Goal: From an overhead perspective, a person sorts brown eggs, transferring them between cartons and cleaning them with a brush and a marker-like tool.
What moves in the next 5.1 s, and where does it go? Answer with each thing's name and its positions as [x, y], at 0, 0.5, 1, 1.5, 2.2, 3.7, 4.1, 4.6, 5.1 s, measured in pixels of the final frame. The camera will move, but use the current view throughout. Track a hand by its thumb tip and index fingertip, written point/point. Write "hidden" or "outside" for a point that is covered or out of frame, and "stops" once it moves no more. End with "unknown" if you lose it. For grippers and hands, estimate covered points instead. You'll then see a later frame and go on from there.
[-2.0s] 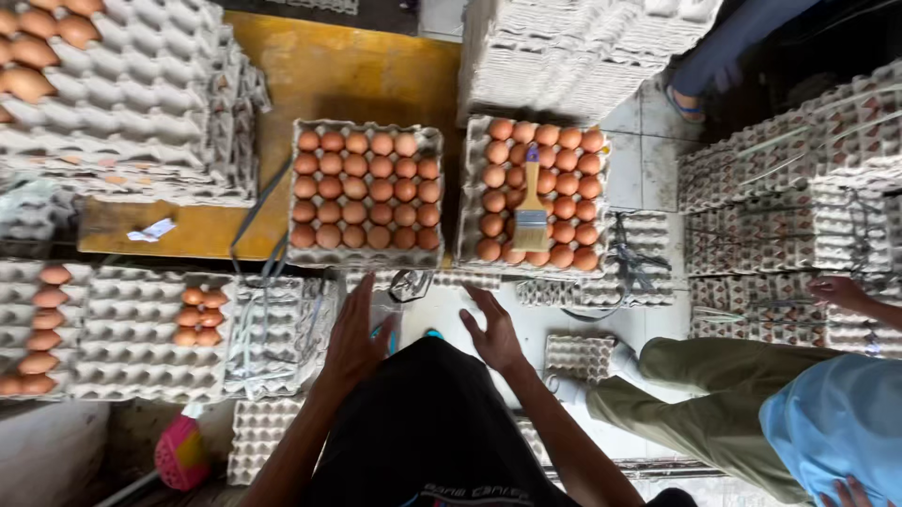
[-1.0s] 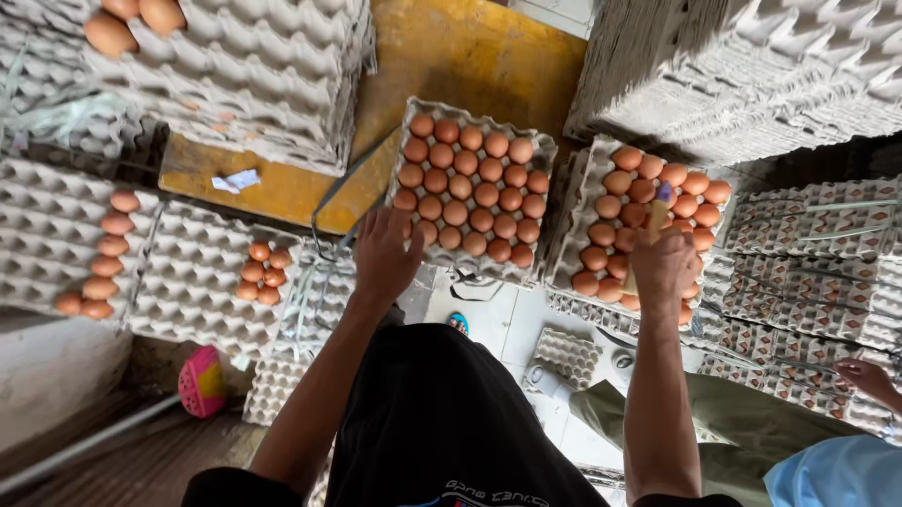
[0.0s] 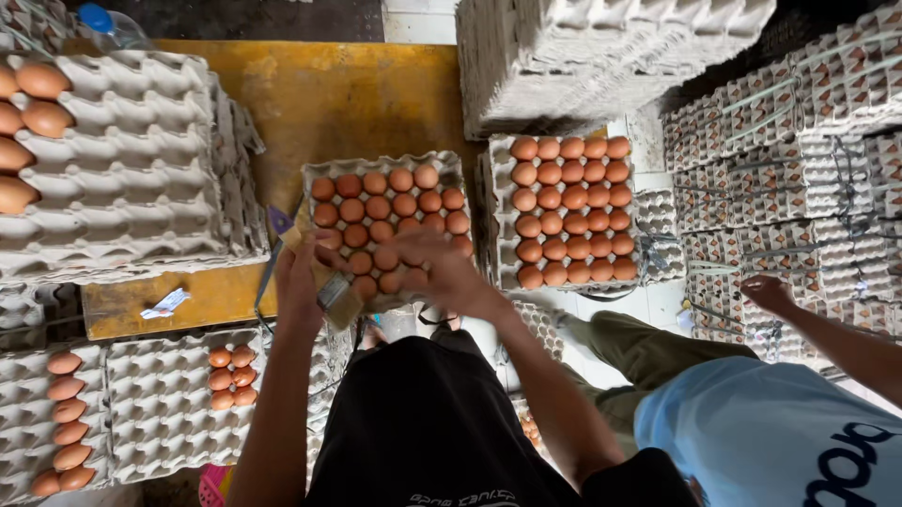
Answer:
wooden paintbrush with purple tip: [316, 270] [489, 230] [495, 236] [492, 222] [438, 227] [366, 261] [509, 220] [484, 219] [496, 216]
cardboard tray of brown eggs: [567, 211] [562, 216] [559, 214] [562, 215] [533, 222] [396, 236] stops
left hand: [312, 238]/[329, 255] [501, 223]/[485, 213] [501, 234]/[498, 234] [504, 217]/[506, 223] [468, 205]/[447, 216] [390, 267]/[388, 261] [522, 211]/[507, 198] [503, 212]/[493, 224] [513, 213]/[507, 220]
right hand: [386, 278]/[385, 271] [622, 215]/[630, 215] [636, 201]/[626, 220] [630, 191]/[622, 209] [610, 201]/[604, 203] [597, 213]/[609, 202] [626, 204]/[617, 209] [628, 202]/[612, 210] [652, 198]/[637, 207]

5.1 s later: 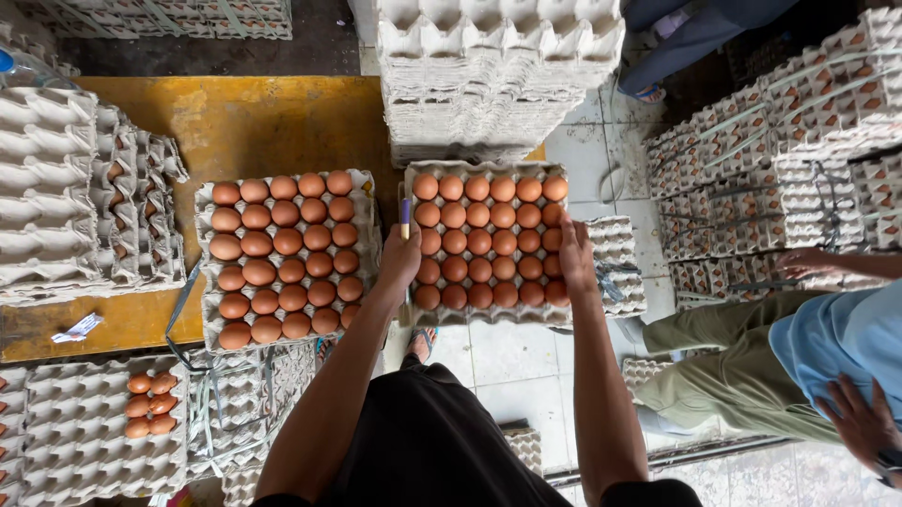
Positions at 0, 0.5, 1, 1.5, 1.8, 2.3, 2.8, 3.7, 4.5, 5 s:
wooden paintbrush with purple tip: [404, 239] [218, 276] [176, 262] [157, 306] [398, 339] [414, 256] [410, 256] [218, 290] [163, 278] [313, 320]
cardboard tray of brown eggs: [488, 242] [341, 263] [285, 253] [279, 255] [279, 255] [279, 255] [279, 255] [279, 255] hidden hidden
cardboard tray of brown eggs: hidden [464, 243] [464, 243] [464, 243] [464, 243] [471, 247] [475, 250] [342, 258] [280, 252] [258, 248]
left hand: [421, 237]/[422, 244] [242, 260]/[255, 277] [191, 246]/[205, 267] [164, 290]/[178, 304] [431, 302]/[415, 359] [421, 245]/[422, 248] [417, 249]/[419, 251] [237, 252]/[234, 266] [164, 246]/[186, 262] [274, 303]/[270, 237]
right hand: [570, 223]/[564, 232] [430, 225]/[441, 225] [364, 222]/[378, 223] [403, 294]/[410, 279] [506, 292]/[510, 283] [525, 238]/[538, 243] [538, 229]/[532, 238] [440, 232]/[438, 233] [354, 240]/[377, 230] [284, 354]/[291, 352]

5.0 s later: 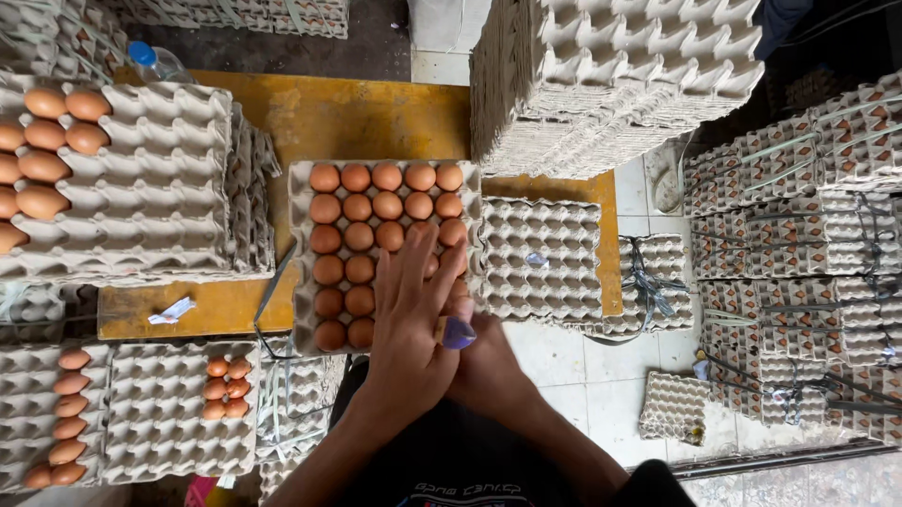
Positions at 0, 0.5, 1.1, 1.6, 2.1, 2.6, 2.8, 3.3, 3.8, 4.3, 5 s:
wooden paintbrush with purple tip: [458, 327] [543, 239] [458, 273] [437, 210] [404, 294] [378, 144] [363, 336] [315, 339] [498, 278] [311, 258] [296, 220]
left hand: [460, 312]/[464, 252] [462, 381]/[450, 380] [458, 364]/[457, 358] [447, 368]/[448, 361] [437, 374]/[441, 361] [414, 385]/[415, 365] [401, 385]/[394, 366] [430, 391]/[429, 374] [428, 372]/[437, 363] stops
right hand: [431, 357]/[439, 355] [542, 245]/[536, 239] [446, 296]/[452, 302] [444, 210]/[446, 227] [396, 317]/[401, 306] [369, 150]/[382, 167] [358, 365]/[362, 353] [314, 368]/[305, 357] [499, 299]/[473, 290] [321, 276]/[298, 276] [303, 232]/[314, 239]

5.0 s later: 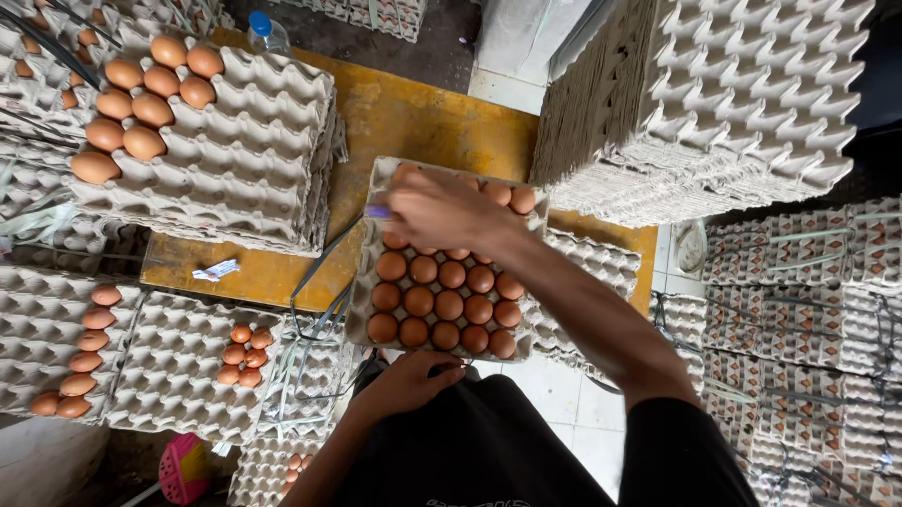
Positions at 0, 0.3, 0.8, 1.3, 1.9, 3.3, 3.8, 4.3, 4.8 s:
wooden paintbrush with purple tip: [381, 211] [445, 185] [613, 239] [543, 258] [548, 266] [651, 302] [646, 300] [646, 309] [676, 307]
cardboard tray of brown eggs: [450, 261] [450, 261] [450, 261] [450, 260] [457, 261] [591, 297] [587, 296] [580, 294] [588, 293]
left hand: [465, 380]/[468, 378] [463, 379]/[473, 378] [455, 412]/[436, 415] [377, 235]/[364, 239] [398, 231]/[367, 238] [542, 280]/[533, 280] [537, 274]/[530, 274] [530, 278]/[519, 287] [573, 342]/[536, 307]
right hand: [386, 224]/[392, 233] [449, 208]/[436, 202] [626, 245]/[619, 252] [524, 268]/[528, 286] [526, 255]/[535, 273] [639, 291]/[636, 305] [638, 292]/[632, 308] [635, 304]/[629, 311] [669, 301]/[657, 310]

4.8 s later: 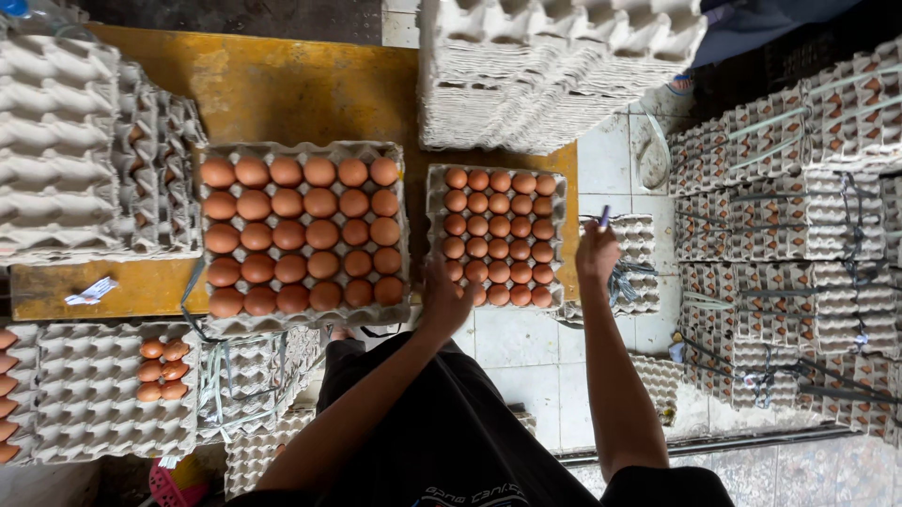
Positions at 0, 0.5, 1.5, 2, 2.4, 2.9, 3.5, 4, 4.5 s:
wooden paintbrush with purple tip: [600, 232] [396, 142] [323, 110] [292, 303] [267, 114] [165, 305] [414, 250] [145, 253] [401, 209]
left hand: [477, 293]/[438, 263] [390, 362]/[394, 350] [357, 347]/[375, 337] [319, 358]/[342, 345] [318, 358]/[343, 342] [333, 348]/[335, 341] [321, 349]/[343, 350] stops
right hand: [590, 228]/[584, 240] [377, 148]/[392, 154] [308, 113]/[322, 130] [302, 309]/[303, 307] [241, 121]/[266, 131] [182, 298]/[171, 309] [424, 271]/[415, 268] [136, 278]/[160, 273] [408, 224]/[394, 219]

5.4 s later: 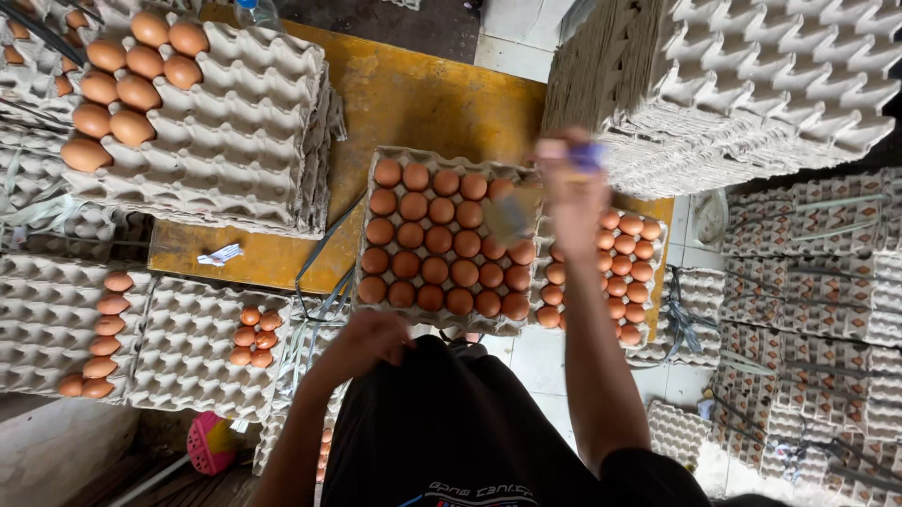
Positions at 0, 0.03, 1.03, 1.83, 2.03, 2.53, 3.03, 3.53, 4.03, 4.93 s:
wooden paintbrush with purple tip: [543, 193] [570, 202] [547, 249] [718, 319] [716, 312] [685, 291] [675, 314] [678, 315] [701, 325] [504, 245]
cardboard tray of brown eggs: [450, 239] [450, 239] [452, 239] [629, 291] [640, 287] [625, 274] [614, 275] stops
left hand: [401, 339]/[414, 342] [382, 321]/[393, 329] [377, 225]/[368, 240] [573, 281]/[513, 260] [597, 283]/[540, 264] [581, 263]/[533, 251] [564, 265]/[528, 256] [568, 265]/[528, 255] [587, 305]/[541, 277] [455, 368]/[450, 348]
right hand: [588, 151]/[594, 159] [601, 163]/[601, 183] [533, 236]/[529, 255] [711, 300]/[694, 315] [712, 297]/[697, 308] [681, 275]/[669, 287] [677, 281]/[664, 299] [680, 281]/[668, 300] [706, 297]/[713, 307] [492, 236]/[509, 247]

